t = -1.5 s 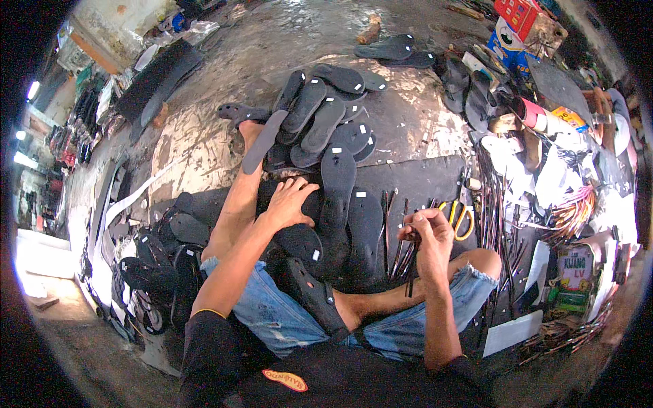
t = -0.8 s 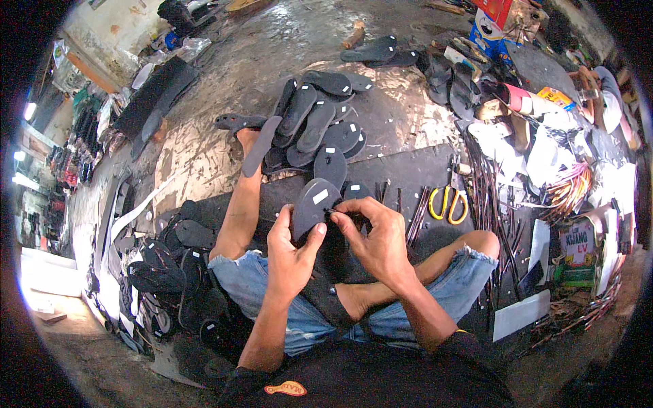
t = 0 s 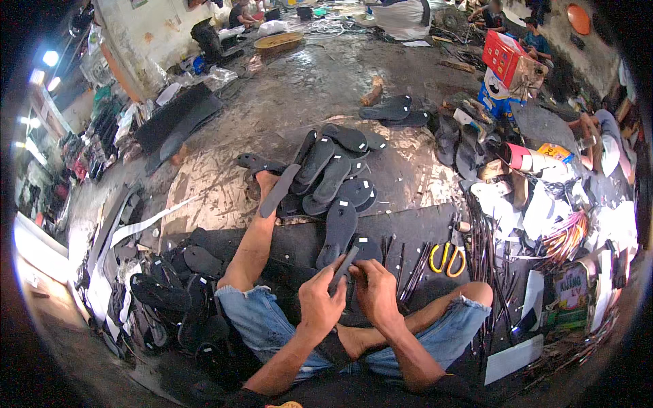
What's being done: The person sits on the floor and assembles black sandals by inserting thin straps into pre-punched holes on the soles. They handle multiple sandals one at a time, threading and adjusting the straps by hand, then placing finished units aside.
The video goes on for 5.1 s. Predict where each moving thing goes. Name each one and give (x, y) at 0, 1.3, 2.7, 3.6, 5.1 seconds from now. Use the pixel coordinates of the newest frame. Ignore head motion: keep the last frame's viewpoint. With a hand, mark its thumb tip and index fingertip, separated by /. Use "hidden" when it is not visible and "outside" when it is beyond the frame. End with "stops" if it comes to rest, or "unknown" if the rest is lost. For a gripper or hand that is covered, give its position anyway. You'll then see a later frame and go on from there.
black sandal sole: (343, 270) (353, 257) (340, 222) (322, 249) (318, 261)
thin dark brown sandal strap: (352, 267) (377, 251) (370, 208) (376, 251) (334, 266)
left hand: (342, 277)/(341, 256) (335, 296)/(337, 257) (340, 260)/(341, 250) (311, 245)/(303, 233) (303, 294)/(290, 280)
right hand: (356, 270)/(355, 262) (382, 258)/(381, 243) (361, 265)/(364, 260) (385, 249)/(383, 245) (363, 266)/(375, 235)

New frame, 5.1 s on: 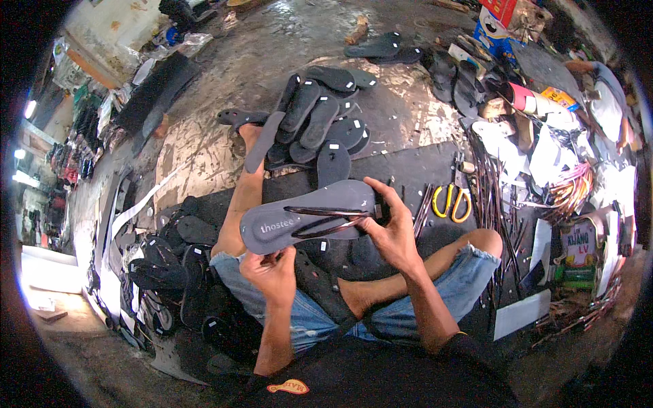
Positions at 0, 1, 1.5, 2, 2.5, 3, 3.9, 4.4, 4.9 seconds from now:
black sandal sole: (329, 252) (329, 252) (319, 244) (312, 239) (307, 235) (339, 210) (327, 217) (341, 216) (352, 206)
thin dark brown sandal strap: hidden (397, 216) (367, 212) (356, 222) (446, 228) (353, 209) (382, 242) (347, 216) (375, 191)
left hand: (297, 253)/(281, 240) (315, 234)/(306, 207) (360, 221)/(355, 208) (354, 226)/(353, 220) (293, 239)/(294, 218) (343, 223)/(333, 204) (329, 226)/(322, 214) (342, 224)/(334, 208) (338, 247)/(336, 208)
right hand: (358, 216)/(369, 180) (391, 201)/(399, 196) (376, 222)/(375, 214) (359, 234)/(356, 222) (371, 223)/(379, 219) (357, 217)/(361, 209) (334, 230)/(335, 219) (351, 228)/(352, 216) (387, 204)/(384, 188)

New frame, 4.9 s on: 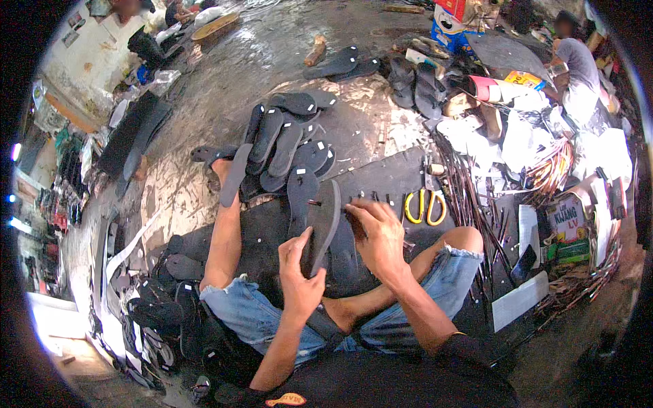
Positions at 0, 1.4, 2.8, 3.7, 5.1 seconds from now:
black sandal sole: (323, 226) (286, 198) (288, 229) (312, 243) (141, 347)
thin dark brown sandal strap: (344, 209) (320, 177) (311, 239) hidden hidden
left hand: (317, 267)/(309, 230) (303, 239)/(303, 229) (296, 238)/(288, 228) (307, 252)/(295, 235) (161, 321)/(164, 299)
right hand: (358, 219)/(352, 205) (319, 238)/(326, 232) (320, 232)/(321, 221) (317, 237)/(321, 219) (395, 204)/(399, 201)

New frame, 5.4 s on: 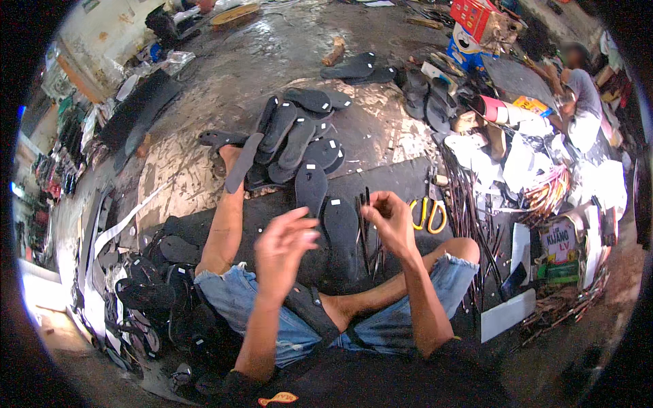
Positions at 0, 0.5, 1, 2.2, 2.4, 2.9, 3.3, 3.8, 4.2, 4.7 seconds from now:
black sandal sole: (310, 191) (310, 191) (310, 191) (305, 204) (327, 208) (323, 218) (321, 226) (312, 232) (317, 228) (315, 215)
thin dark brown sandal strap: (367, 219) (342, 219) (341, 213) (420, 223) (364, 205) (333, 222) (338, 232) (327, 231) (329, 219) (331, 201)
left hand: (306, 234)/(298, 210) (323, 227)/(323, 216) (323, 229)/(320, 215) (303, 192)/(294, 187) (308, 201)/(307, 194) (321, 231)/(319, 220) (321, 241)/(318, 216) (316, 246)/(310, 222) (320, 242)/(315, 217) (311, 260)/(300, 221)
right hand: (366, 211)/(373, 205) (352, 225)/(351, 216) (340, 224)/(339, 212) (354, 219)/(356, 212) (362, 211)/(366, 205) (332, 226)/(338, 218) (330, 233)/(335, 223) (329, 240)/(325, 227) (339, 242)/(337, 231) (347, 215)/(346, 204)

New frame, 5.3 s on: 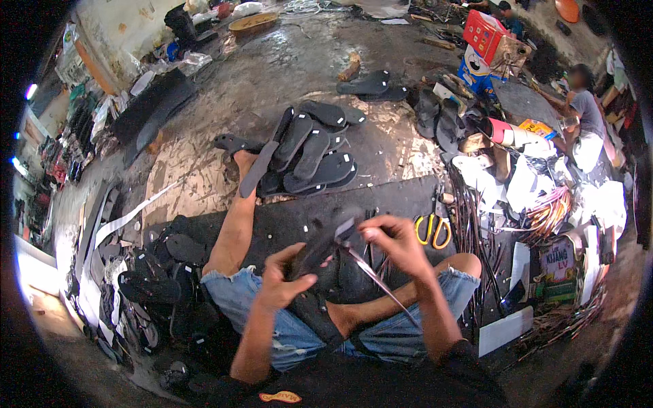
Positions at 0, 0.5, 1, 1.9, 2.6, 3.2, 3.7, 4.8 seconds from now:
black sandal sole: (321, 247) (308, 195) (325, 191) (341, 208) (310, 220) (316, 235) (361, 249) hidden
thin dark brown sandal strap: (362, 262) (340, 192) (354, 188) (353, 218) (330, 231) (349, 236) (362, 239) hidden
left hand: (311, 272)/(314, 248) (321, 236)/(321, 222) (334, 236)/(334, 222) (335, 251)/(337, 232) (311, 229)/(301, 223) (311, 245)/(292, 229) (339, 282)/(344, 273) (129, 302)/(111, 299)
right hand: (367, 234)/(362, 229) (346, 233)/(348, 229) (337, 232)/(344, 235) (353, 249)/(356, 221) (339, 230)/(342, 222) (337, 235)/(350, 203) (373, 220)/(374, 207) (392, 219)/(395, 216)

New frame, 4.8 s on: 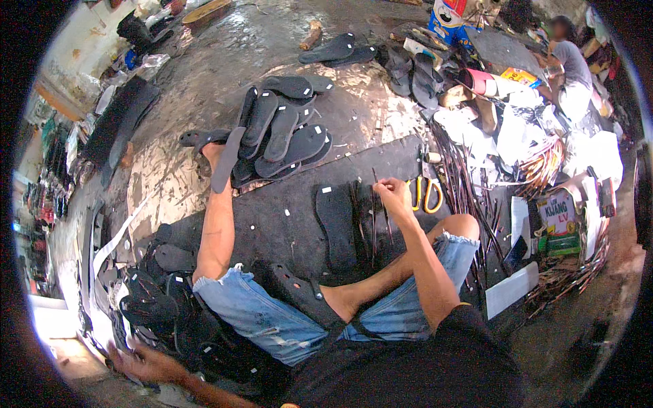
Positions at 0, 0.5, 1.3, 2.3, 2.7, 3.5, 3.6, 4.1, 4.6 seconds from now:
black sandal sole: (336, 227) (336, 227) (336, 227) (314, 219) (305, 227) (318, 218) (320, 213) (289, 207) (291, 207)
thin dark brown sandal strap: (383, 202) (352, 212) (349, 203) (331, 219) (317, 220) (304, 204) (307, 202) (320, 188) (326, 174)
left hand: (131, 334)/(116, 336) (343, 211)/(339, 200) (330, 188)/(337, 190) (319, 232)/(313, 222) (305, 233)/(298, 210) (315, 231)/(310, 201) (321, 236)/(312, 200) (286, 250)/(271, 214) (305, 236)/(306, 216)
right hand: (375, 186)/(378, 182) (357, 209)/(356, 206) (343, 206)/(343, 191) (329, 220)/(334, 213) (312, 225)/(316, 214) (331, 222)/(328, 214) (334, 222)/(329, 212) (346, 198)/(344, 184) (338, 215)/(336, 204)

